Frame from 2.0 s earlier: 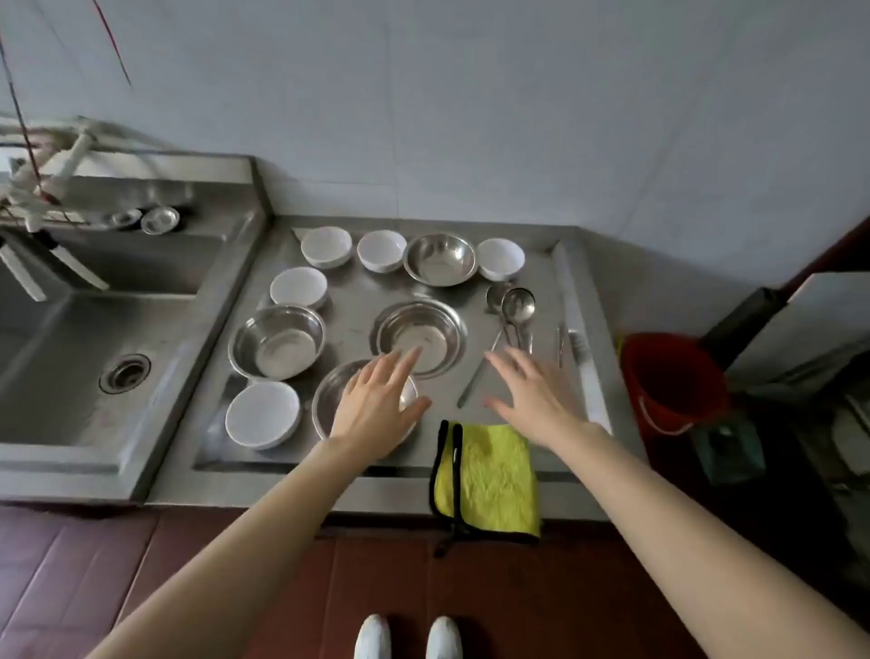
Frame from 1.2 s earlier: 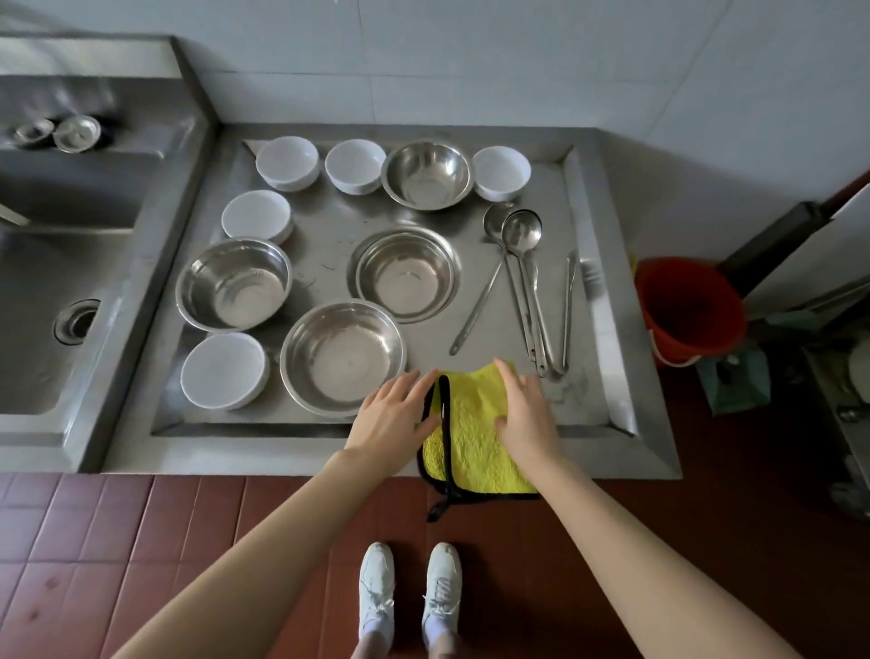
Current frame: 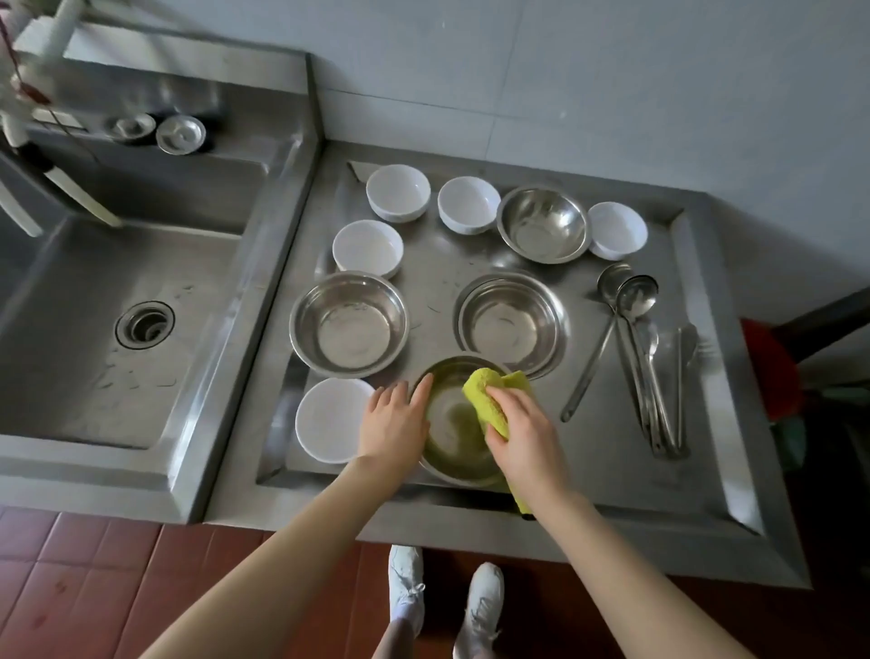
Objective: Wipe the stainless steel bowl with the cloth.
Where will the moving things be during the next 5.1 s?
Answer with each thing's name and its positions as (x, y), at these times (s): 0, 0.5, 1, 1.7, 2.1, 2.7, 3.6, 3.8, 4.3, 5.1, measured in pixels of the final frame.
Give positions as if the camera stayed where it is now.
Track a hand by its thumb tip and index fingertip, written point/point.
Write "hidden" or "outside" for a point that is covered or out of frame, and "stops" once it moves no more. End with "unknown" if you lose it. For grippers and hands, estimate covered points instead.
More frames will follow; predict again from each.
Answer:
yellow cloth with black trim: (492, 398) (545, 404) (534, 410) (548, 393) (527, 408) (526, 423) (538, 432) (555, 417) (526, 398) (567, 409)
stainless steel bowl: (462, 421) (496, 417) (497, 409) (497, 410) (489, 410) (490, 422) (497, 423) (499, 425) (498, 425) (509, 428)
left hand: (425, 413)/(425, 366) (447, 407)/(445, 358) (444, 407)/(452, 359) (447, 402)/(452, 359) (437, 393)/(447, 360) (436, 399)/(450, 369) (440, 400)/(454, 362) (440, 402)/(457, 369) (442, 398)/(462, 365) (459, 430)/(456, 377)
right hand: (487, 428)/(490, 384) (501, 396)/(499, 374) (487, 451)/(464, 424) (484, 411)/(493, 375) (471, 452)/(456, 420) (465, 464)/(451, 431) (492, 486)/(469, 449) (515, 476)/(502, 446) (465, 434)/(460, 399) (536, 454)/(528, 419)

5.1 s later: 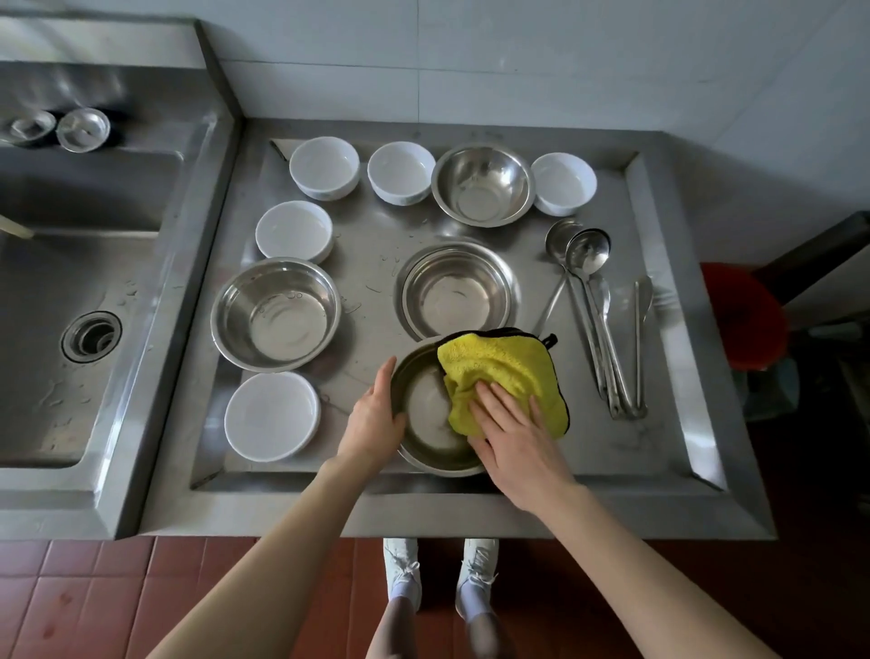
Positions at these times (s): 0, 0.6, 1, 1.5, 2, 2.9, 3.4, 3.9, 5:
yellow cloth with black trim: (500, 380) (493, 343) (515, 273) (553, 205) (565, 153) (635, 208) (648, 199) (625, 173) (581, 164)
stainless steel bowl: (449, 406) (435, 365) (439, 315) (443, 228) (474, 237) (505, 210) (525, 175) (504, 225) (517, 276)
left hand: (398, 413)/(392, 358) (364, 363)/(367, 296) (359, 275)/(387, 192) (333, 181)/(358, 93) (411, 107)/(400, 38) (389, 156)/(418, 47) (405, 156)/outside (410, 121)/outside (454, 171)/(531, 24)
right hand: (470, 432)/(468, 394) (478, 346)/(510, 271) (508, 253)/(528, 231) (546, 172)/(576, 152) (579, 113)/(598, 88) (642, 146)/(681, 111) (662, 123)/(708, 110) (644, 129)/(677, 110) (620, 160)/(624, 138)

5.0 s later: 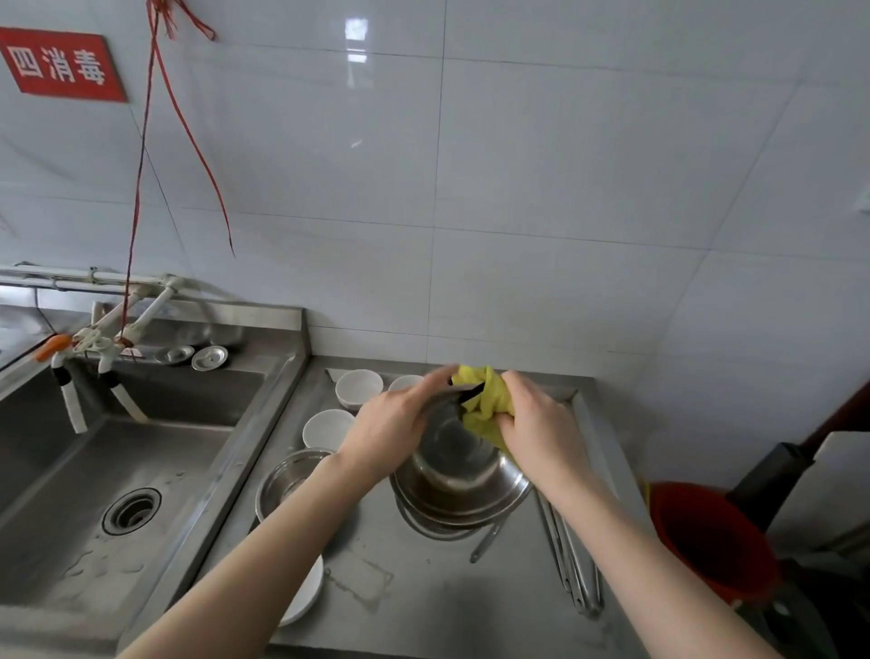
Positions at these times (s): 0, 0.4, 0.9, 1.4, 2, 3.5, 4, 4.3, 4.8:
yellow cloth with black trim: (485, 405) (509, 420) (509, 421) (506, 432) (502, 436) (490, 418) (482, 420) (478, 431) (466, 469)
stainless steel bowl: (458, 454) (458, 430) (455, 418) (453, 415) (450, 421) (446, 445) (442, 450) (443, 446) (427, 409)
left hand: (430, 405)/(456, 360) (408, 402)/(437, 350) (402, 405)/(428, 348) (397, 414)/(408, 351) (395, 409)/(419, 354) (414, 398)/(426, 354) (419, 401)/(432, 359) (429, 395)/(417, 380) (424, 413)/(410, 371)
right hand: (501, 404)/(501, 396) (509, 400)/(529, 392) (514, 391)/(531, 380) (510, 398)/(529, 391) (500, 402)/(525, 398) (491, 403)/(504, 394) (479, 408)/(491, 398) (476, 429)/(492, 411) (473, 476)/(472, 437)

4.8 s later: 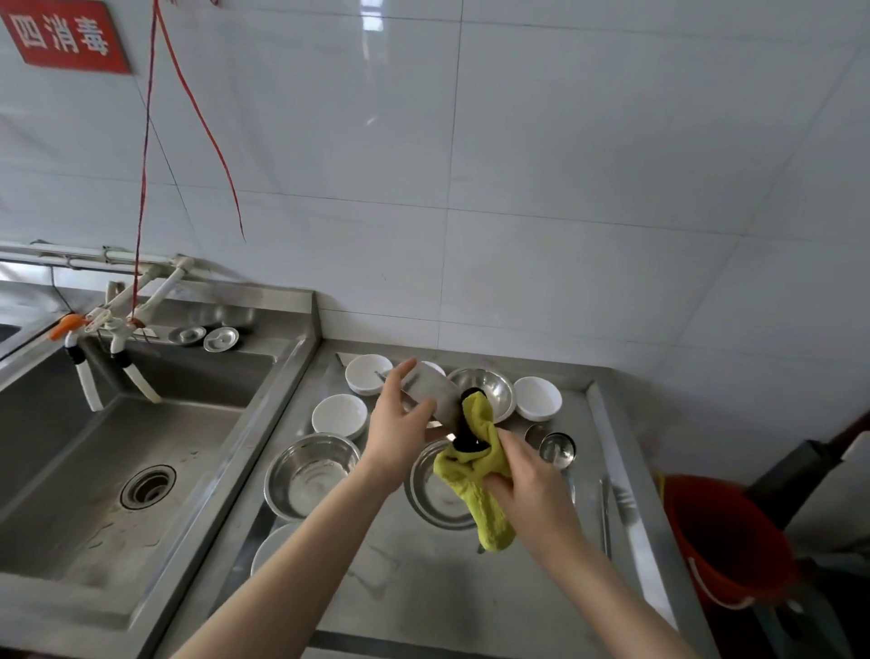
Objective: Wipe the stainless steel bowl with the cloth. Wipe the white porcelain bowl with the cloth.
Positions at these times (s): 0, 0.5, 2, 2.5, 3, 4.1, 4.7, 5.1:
yellow cloth with black trim: (474, 465) (459, 440) (433, 437) (450, 497) (429, 463) (581, 556) (625, 597) (615, 585)
stainless steel bowl: (435, 401) (415, 443) (418, 478) (403, 460) (406, 481) (469, 525) (534, 579) (534, 582)
left hand: (431, 405)/(418, 361) (381, 395)/(390, 362) (389, 413)/(402, 396) (369, 399)/(381, 389) (379, 410)/(392, 401) (454, 576)/(512, 533) (510, 632)/(568, 612) (534, 640)/(540, 597)
right hand: (481, 473)/(482, 431) (464, 454)/(471, 402) (434, 428)/(428, 394) (454, 484)/(447, 445) (433, 472)/(428, 426) (585, 532)/(583, 495) (631, 568)/(628, 534) (618, 558)/(612, 522)

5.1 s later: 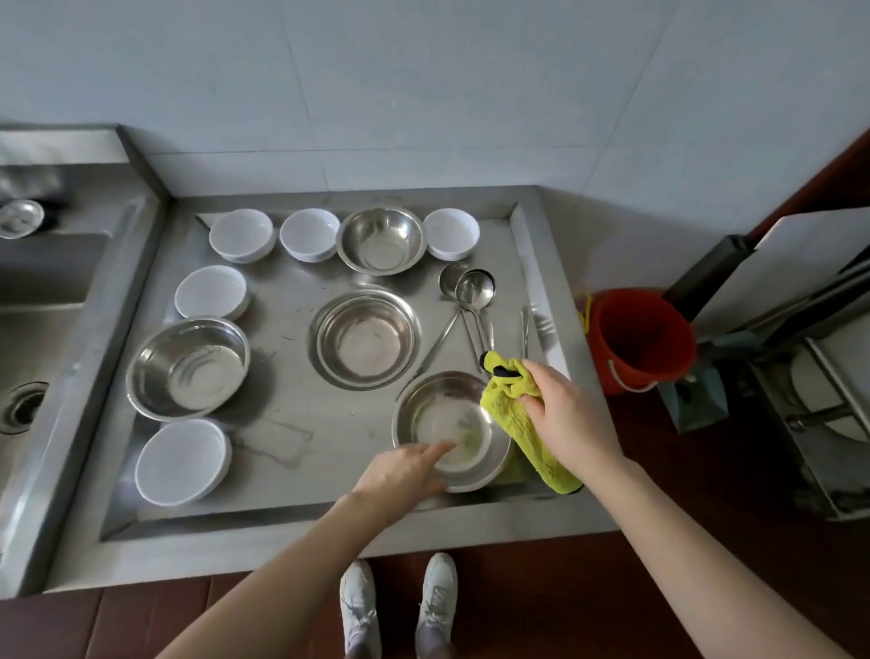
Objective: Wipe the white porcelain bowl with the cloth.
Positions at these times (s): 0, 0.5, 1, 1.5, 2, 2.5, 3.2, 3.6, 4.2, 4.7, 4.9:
yellow cloth with black trim: (519, 419) (322, 405) (240, 451) (255, 453) (225, 359) (231, 255) (246, 245) (239, 202) (226, 179) (276, 172) (219, 177)
white porcelain bowl: (182, 462) (182, 462) (172, 460) (178, 472) (177, 343) (206, 255) (217, 219) (197, 188) (197, 185) (186, 174) (186, 175)
left hand: (446, 476)/(453, 436) (207, 467)/(212, 453) (149, 464)/(153, 424) (139, 483)/(172, 430) (165, 365)/(169, 315) (194, 263)/(195, 222) (201, 233)/(196, 180) (175, 199)/(178, 154) (182, 201)/(184, 149) (175, 191)/(166, 127) (175, 191)/(170, 131)
right hand: (523, 393)/(519, 357) (316, 373)/(296, 337) (228, 418)/(224, 386) (244, 422)/(250, 387) (211, 340)/(223, 298) (232, 285)/(218, 241) (219, 237)/(247, 238) (178, 222)/(161, 194) (182, 187)/(166, 143) (203, 203)/(214, 206) (205, 179)/(192, 129)

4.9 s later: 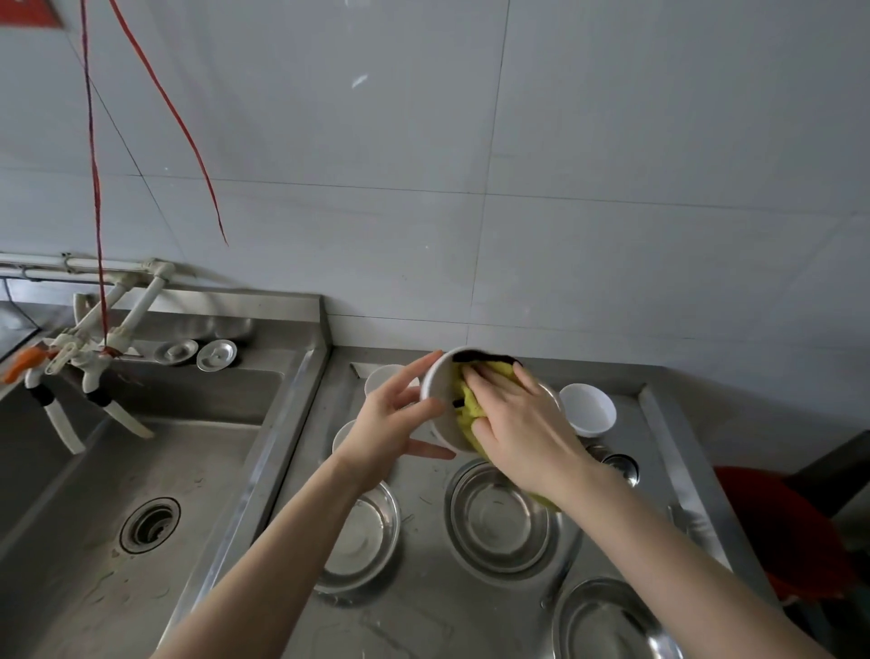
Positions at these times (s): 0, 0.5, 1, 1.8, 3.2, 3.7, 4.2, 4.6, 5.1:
yellow cloth with black trim: (484, 401) (533, 403) (510, 400) (514, 431) (498, 472) (488, 469) (487, 468) (498, 474) (499, 483)
white porcelain bowl: (462, 399) (463, 397) (459, 391) (441, 402) (464, 414) (461, 415) (461, 413) (453, 434) (453, 445)
left hand: (442, 407)/(445, 357) (441, 403)/(444, 353) (439, 398)/(442, 355) (418, 407)/(416, 362) (434, 421)/(467, 366) (426, 427)/(436, 380) (438, 427)/(438, 378) (432, 419)/(463, 379) (432, 424)/(468, 401)
right hand: (476, 403)/(465, 358) (473, 431)/(455, 426) (453, 414)/(425, 384) (537, 395)/(522, 369) (478, 408)/(499, 390) (490, 402)/(503, 391) (500, 403)/(505, 385) (491, 424)/(482, 388) (487, 424)/(477, 388)

